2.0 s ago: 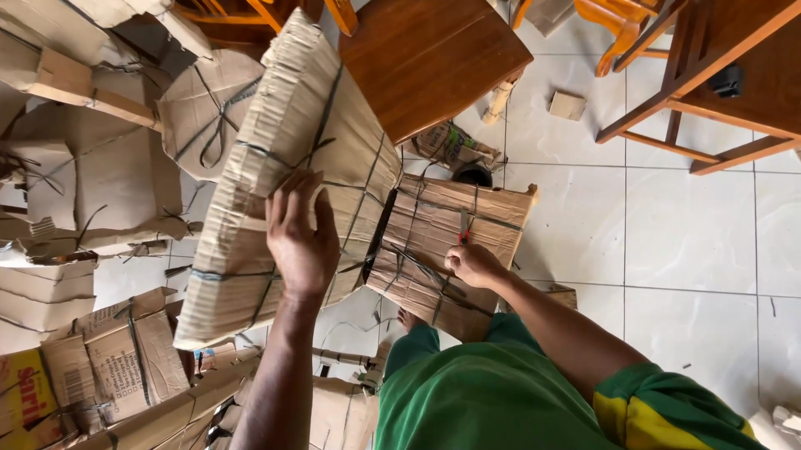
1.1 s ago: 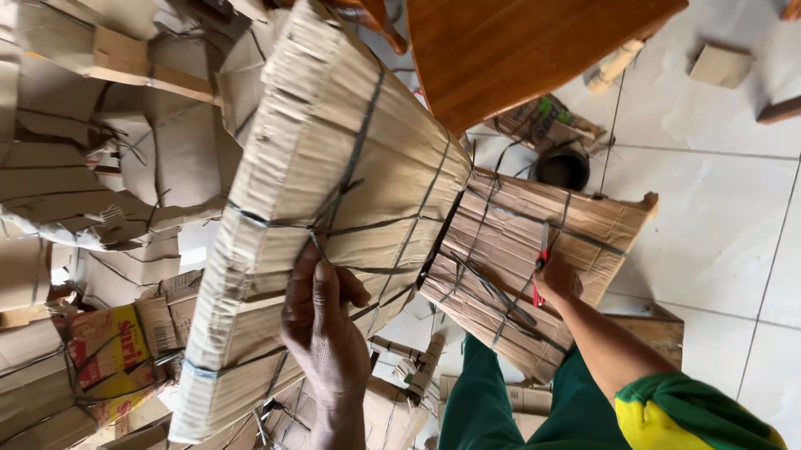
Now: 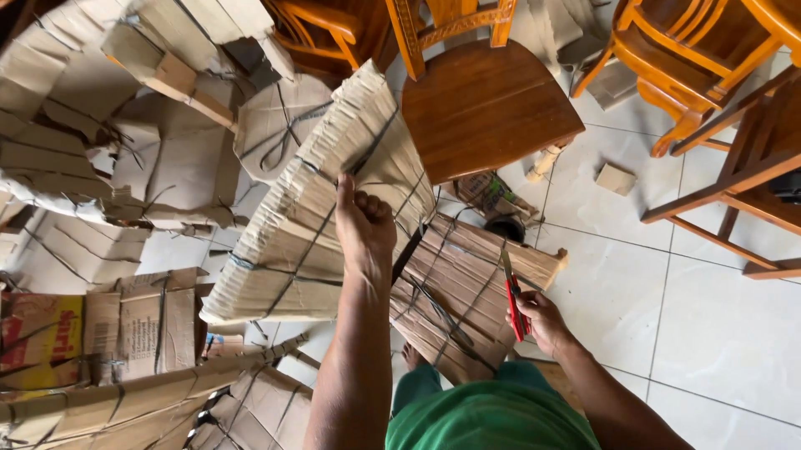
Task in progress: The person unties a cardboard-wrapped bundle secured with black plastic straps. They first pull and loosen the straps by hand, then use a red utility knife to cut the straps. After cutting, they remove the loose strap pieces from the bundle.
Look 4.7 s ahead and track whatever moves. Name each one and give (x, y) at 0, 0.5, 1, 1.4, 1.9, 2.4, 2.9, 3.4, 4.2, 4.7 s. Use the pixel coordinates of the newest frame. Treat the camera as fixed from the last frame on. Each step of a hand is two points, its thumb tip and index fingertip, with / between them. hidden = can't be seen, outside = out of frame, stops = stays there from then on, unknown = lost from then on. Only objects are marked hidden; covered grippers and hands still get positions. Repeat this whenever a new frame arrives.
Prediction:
red utility knife: (513, 295) (504, 289) (479, 263) (447, 199) (376, 157) (370, 178) (385, 195) (384, 213) (376, 217) (419, 223)
black plastic strap: (388, 200) (389, 218) (405, 219) (401, 236) (356, 202) (356, 207) (366, 236) (379, 251) (380, 261) (394, 251)
left hand: (343, 176)/(353, 187) (354, 192)/(356, 196) (366, 206)/(383, 210) (378, 226)/(391, 239) (332, 196)/(341, 195) (337, 195)/(348, 193) (339, 204)/(354, 206) (341, 213)/(356, 216) (351, 216)/(367, 222) (389, 266)/(394, 259)
right hand: (514, 297)/(516, 295) (506, 290)/(508, 287) (482, 271)/(478, 261) (428, 226)/(430, 211) (359, 186)/(369, 178) (362, 203)/(365, 207) (382, 218)/(383, 213) (374, 221)/(375, 207) (366, 225)/(363, 219) (410, 236)/(412, 236)

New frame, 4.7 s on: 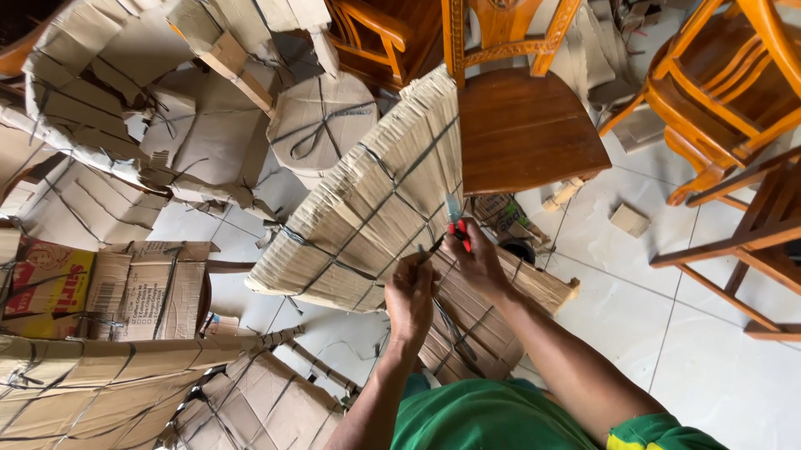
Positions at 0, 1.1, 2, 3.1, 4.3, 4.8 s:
red utility knife: (458, 228) (565, 343) (552, 307) (500, 292) stops
black plastic strap: (432, 250) (451, 352) (474, 387) (471, 385) (480, 356) (487, 353)
left hand: (428, 263)/(432, 258) (436, 347)/(450, 350) (460, 380)/(466, 377) (411, 356)/(419, 366) (427, 395)/(437, 392) (433, 403)/(443, 400)
right hand: (448, 239)/(450, 239) (552, 333)/(553, 331) (542, 313)/(548, 312) (528, 277)/(527, 261) (540, 291)/(536, 267) (539, 294)/(535, 268)

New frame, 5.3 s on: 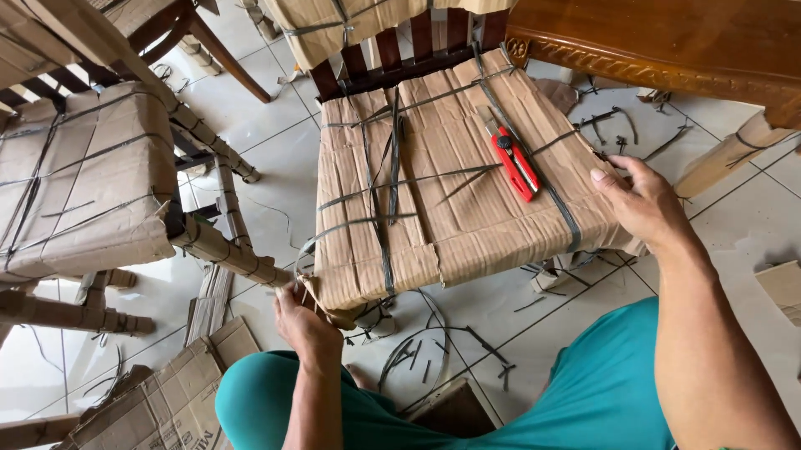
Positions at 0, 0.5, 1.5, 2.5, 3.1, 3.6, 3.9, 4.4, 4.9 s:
black plastic strap: (363, 221) hidden hidden (445, 351) (476, 307) (452, 299) stops
left hand: (292, 291)/(295, 285) (463, 384)/(454, 388) (491, 431)/(483, 435) (425, 327)/(436, 321) (491, 330)/(492, 324) (464, 309)/(461, 315) (458, 307)/(460, 317) (452, 307)/(469, 330) (451, 307)/(455, 311)
right hand: (595, 171)/(612, 157) (590, 171)/(605, 159) (606, 179)/(624, 160) (462, 345)/(455, 354) (474, 284)/(467, 269) (455, 296)/(454, 296) (457, 292)/(455, 304) (453, 301)/(450, 312) (458, 300)/(451, 297)

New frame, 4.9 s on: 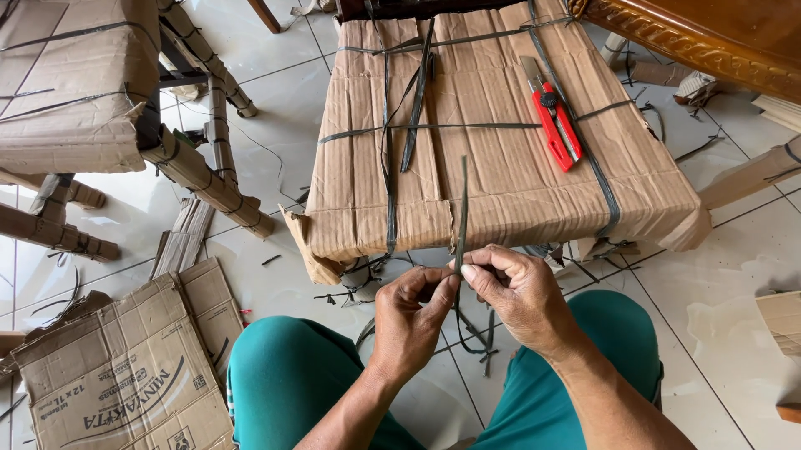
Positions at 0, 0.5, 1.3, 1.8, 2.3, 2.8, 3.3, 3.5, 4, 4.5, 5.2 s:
black plastic strap: (457, 271) (454, 272) (451, 274) (447, 276) (449, 275) (448, 279) (446, 277) (445, 276) (446, 275) (418, 260) (387, 286)
thin black plastic strap strand: hidden hidden hidden hidden hidden hidden hidden hidden hidden (469, 285) (694, 98)
left hand: (457, 279)/(459, 284) (453, 281)/(456, 286) (450, 282)/(452, 290) (442, 276)/(449, 275) (446, 276)/(449, 275) (440, 284)/(442, 286) (435, 279)/(440, 280) (438, 280)/(443, 280) (436, 284)/(439, 286) (399, 264)/(399, 260) (367, 268)/(367, 270)
right hand: (466, 272)/(457, 268) (465, 274)/(457, 273) (460, 278)/(453, 269) (457, 277)/(450, 274) (456, 280)/(454, 286) (456, 281)/(459, 292) (455, 277)/(452, 275) (455, 277)/(448, 263) (454, 275)/(451, 276) (498, 256)/(490, 250) (692, 99)/(685, 92)

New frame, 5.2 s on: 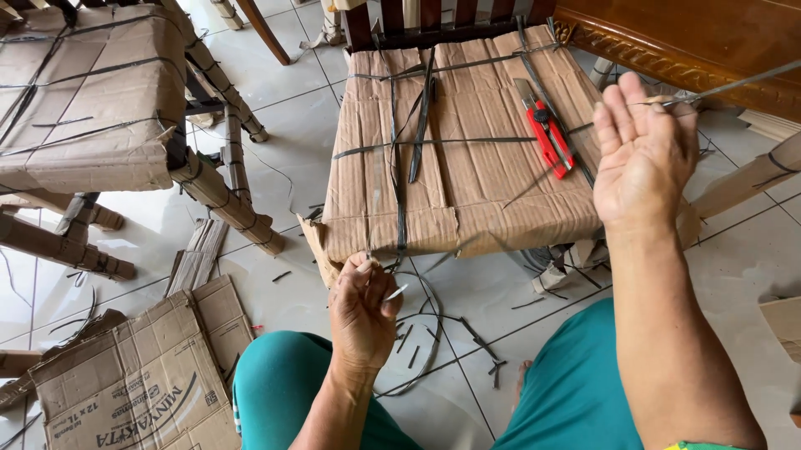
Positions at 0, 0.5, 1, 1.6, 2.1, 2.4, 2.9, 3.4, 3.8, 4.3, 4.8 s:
black plastic strap: (390, 285) (364, 249) (443, 305) (420, 292) (364, 257) (359, 253) (438, 312) (409, 310) (388, 329) (342, 307) (330, 293)
thin black plastic strap strand: (651, 105) (596, 88) (515, 138) (470, 252) (437, 329) (400, 395) stops
left hand: (371, 268)/(371, 271) (375, 262)/(378, 271) (442, 311)/(439, 323) (424, 285)/(447, 305) (355, 262)/(395, 264) (359, 263)/(402, 268) (444, 330)/(437, 342) (371, 317)/(373, 331) (388, 330)/(389, 339) (309, 286)/(327, 332) (310, 275)/(318, 271)
right hand: (655, 108)/(648, 103) (618, 92)/(599, 90) (552, 129)/(541, 121) (470, 316)/(436, 285) (458, 379)/(463, 385) (465, 386)/(466, 386) (441, 322)/(410, 298) (454, 304)/(459, 324) (389, 337)/(383, 326) (374, 301)/(361, 319) (342, 297)/(337, 322)

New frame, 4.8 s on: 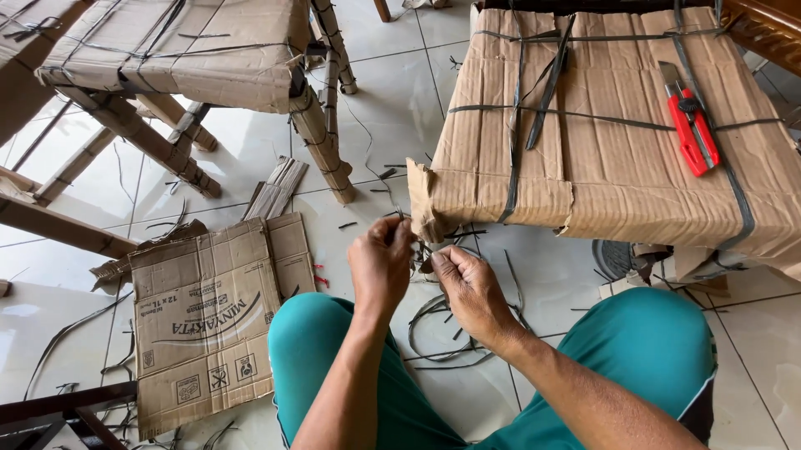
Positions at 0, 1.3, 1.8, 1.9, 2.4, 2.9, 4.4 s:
black plastic strap: (422, 245) (446, 258) (447, 253) (447, 254) (452, 259) (447, 255) (454, 254)
left hand: (406, 224)/(411, 223) (462, 225)/(431, 184) (443, 236)/(404, 207) (441, 240)/(412, 205) (471, 239)/(428, 192) (455, 236)/(442, 211) (443, 240)/(423, 233)
right hand: (436, 251)/(426, 274) (453, 261)/(442, 280) (457, 255)/(446, 271) (457, 255)/(445, 271) (447, 263)/(440, 280) (457, 264)/(452, 272) (474, 259)/(468, 283)

